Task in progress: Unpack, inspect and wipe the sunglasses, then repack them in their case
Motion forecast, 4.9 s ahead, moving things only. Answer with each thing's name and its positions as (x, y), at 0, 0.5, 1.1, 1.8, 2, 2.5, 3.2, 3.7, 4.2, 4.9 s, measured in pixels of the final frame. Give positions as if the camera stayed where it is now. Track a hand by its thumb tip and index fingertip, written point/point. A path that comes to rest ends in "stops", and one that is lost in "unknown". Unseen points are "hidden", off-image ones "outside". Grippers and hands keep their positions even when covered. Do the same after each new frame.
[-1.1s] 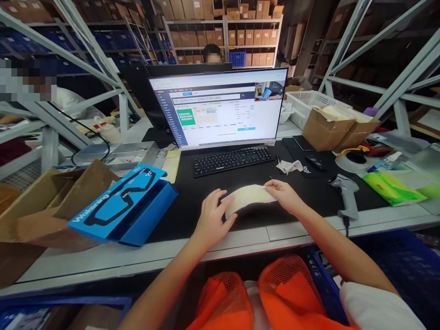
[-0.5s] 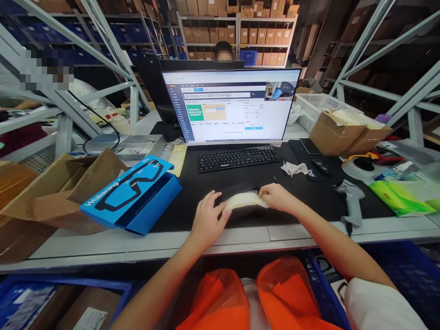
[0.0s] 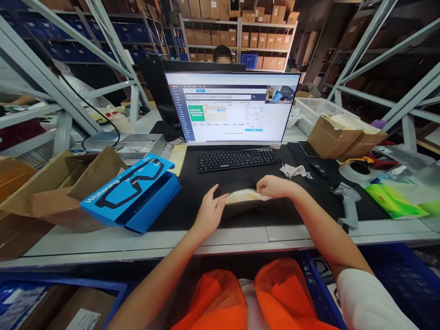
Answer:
black sunglasses case: (243, 207) (240, 200) (239, 202) (248, 196) (250, 196) (247, 195) (238, 200) (253, 198) (263, 194) (262, 193)
left hand: (223, 199)/(228, 194) (226, 199)/(226, 197) (230, 203)/(231, 180) (242, 213)/(248, 190) (241, 213)/(248, 193) (235, 213)/(237, 198) (225, 219)/(218, 210) (246, 211)/(246, 187) (242, 207)/(252, 180) (237, 214)/(241, 185)
right hand: (265, 194)/(259, 198) (257, 185)/(252, 188) (250, 195)/(255, 189) (255, 197)/(251, 192) (253, 194)/(250, 196) (259, 194)/(256, 192) (253, 212)/(250, 190) (254, 214)/(251, 191) (274, 196)/(271, 190) (250, 212)/(246, 186)

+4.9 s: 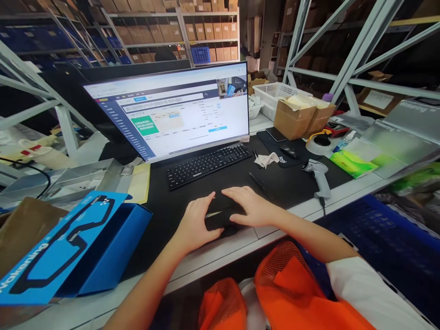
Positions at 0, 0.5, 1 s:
left hand: (219, 225)/(216, 193) (219, 222)/(214, 195) (202, 216)/(205, 215)

